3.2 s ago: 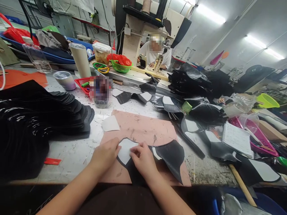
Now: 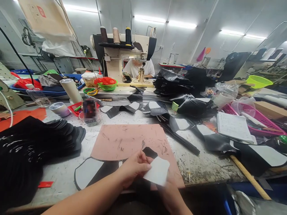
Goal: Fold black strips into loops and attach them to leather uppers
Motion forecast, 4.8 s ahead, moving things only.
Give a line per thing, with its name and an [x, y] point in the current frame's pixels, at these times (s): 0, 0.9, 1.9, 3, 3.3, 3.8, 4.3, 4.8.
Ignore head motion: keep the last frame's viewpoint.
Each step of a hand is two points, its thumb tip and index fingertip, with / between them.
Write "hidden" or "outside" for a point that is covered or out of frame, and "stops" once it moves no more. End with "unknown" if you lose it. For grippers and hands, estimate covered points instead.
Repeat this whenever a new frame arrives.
black leather upper: [120, 167] [125, 166] [127, 168] [118, 137] [119, 134] stops
white reinforcement patch: [157, 171] [148, 157] [146, 156] [136, 122] stops
white reinforcement patch: [87, 172] [87, 166] [87, 166] [90, 143] [98, 143] stops
bundle of black zipper strips: [182, 141] [182, 141] [182, 141] [176, 136] [179, 136] [182, 137] [182, 138] [183, 138]
left hand: [155, 166]/[144, 160] [139, 154]/[136, 151] [139, 151]/[136, 150] [133, 120]/[131, 116] [172, 140]/[173, 138] [176, 144]/[176, 140] stops
right hand: [152, 171]/[148, 164] [156, 160]/[153, 159] [154, 160]/[149, 156] [183, 142]/[182, 138] [185, 135]/[180, 133] [182, 126]/[180, 120] [179, 138]/[178, 137] [177, 138]/[178, 138]

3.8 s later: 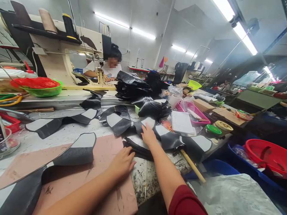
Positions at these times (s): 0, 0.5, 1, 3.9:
black zipper strip: hidden hidden [133, 146] outside
bundle of black zipper strips: [140, 149] [140, 150] [141, 150] [139, 165]
black leather upper with white patches: [134, 125] [134, 132] stops
left hand: [134, 161]/[135, 155] [135, 161]/[136, 153] [135, 161]/[135, 154] [103, 182]/[104, 177]
right hand: [142, 135]/[140, 129] [139, 151]/[138, 149] [137, 152]/[138, 151] [116, 203]/[106, 204]

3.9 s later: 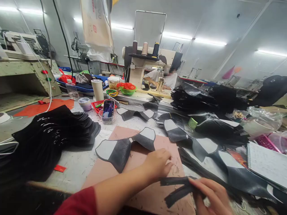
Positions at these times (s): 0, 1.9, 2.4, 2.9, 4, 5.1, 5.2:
black leather upper: [129, 143] hidden hidden [146, 158] [145, 156] [135, 156] [134, 156]
black zipper strip: [182, 187] [127, 184] [128, 185] [133, 184] [143, 180] [124, 183] [122, 183]
left hand: [171, 164]/[170, 161] [118, 193]/[120, 197] [122, 196]/[122, 195] [127, 200]/[125, 193] [137, 204]/[137, 188] [126, 193]/[129, 191] [119, 176]/[123, 175]

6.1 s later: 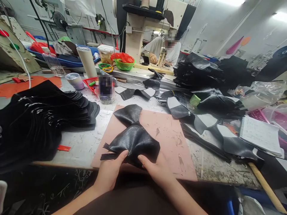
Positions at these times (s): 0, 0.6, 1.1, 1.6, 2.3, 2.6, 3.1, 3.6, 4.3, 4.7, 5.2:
black leather upper: [134, 133] [134, 133] [134, 132] [134, 133] [135, 133] [134, 131] [132, 130] [130, 130] [130, 131] [129, 129] [133, 129]
black zipper strip: [132, 161] [131, 159] [131, 157] [134, 160] [134, 159] [138, 154] [135, 149] [132, 152] [129, 151] [129, 152] [133, 151]
left hand: [128, 148]/[124, 145] [126, 145]/[125, 143] [134, 150]/[135, 154] [136, 154]/[135, 156] [139, 158]/[138, 162] [140, 174]/[142, 172] [129, 173]/[132, 159] [124, 171]/[130, 159] [123, 170]/[126, 159] [124, 171]/[127, 158] [126, 171]/[129, 159]
right hand: [139, 155]/[139, 154] [139, 152]/[139, 151] [140, 151]/[139, 149] [141, 152]/[139, 151] [143, 152]/[139, 148] [149, 147]/[145, 147] [143, 143]/[142, 143] [130, 161]/[130, 139] [132, 150]/[133, 138] [129, 145]/[126, 142] [135, 148]/[135, 144]

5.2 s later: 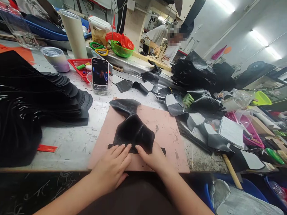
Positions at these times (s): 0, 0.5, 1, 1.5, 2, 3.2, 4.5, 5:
black leather upper: [134, 125] [133, 124] [132, 123] [133, 124] [133, 123] [139, 121] [142, 126] [144, 127]
black zipper strip: [135, 150] [136, 150] [138, 150] [142, 150] [144, 150] [139, 146] [136, 152] [138, 151]
left hand: [127, 171]/[129, 158] [130, 164]/[131, 158] [130, 167]/[137, 155] [135, 172]/[136, 156] [138, 171]/[139, 158] [142, 161]/[137, 164] [147, 148]/[139, 141] [147, 147]/[137, 135]
right hand: [138, 146]/[136, 142] [141, 141]/[140, 144] [141, 142]/[140, 143] [148, 140]/[148, 139] [149, 140]/[149, 139] [151, 142]/[147, 138] [151, 148]/[152, 148] [154, 150]/[154, 151]

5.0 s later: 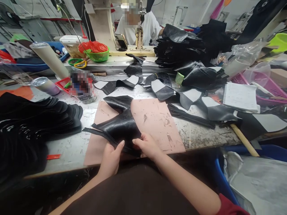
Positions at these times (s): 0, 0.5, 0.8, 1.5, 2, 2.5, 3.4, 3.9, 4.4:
black leather upper: [122, 122] [123, 124] [123, 124] [124, 120] [131, 123] [136, 121] stops
black zipper strip: [119, 145] [119, 147] [119, 147] [121, 142] [141, 145] [145, 143] [150, 141] stops
white marking pen: [190, 136] [190, 136] [190, 136] [190, 136] [184, 139] [174, 143] [166, 144] stops
left hand: [126, 140]/[121, 131] [130, 142]/[127, 135] [133, 146]/[131, 139] [140, 146]/[137, 144] [132, 154]/[136, 155] [138, 152]/[141, 152] [147, 147]/[147, 151] stops
right hand: [133, 141]/[135, 141] [134, 143]/[138, 144] [134, 142]/[137, 143] [142, 137]/[142, 137] [187, 139]/[186, 131] [166, 137]/[159, 140] [156, 140]/[154, 144] stops

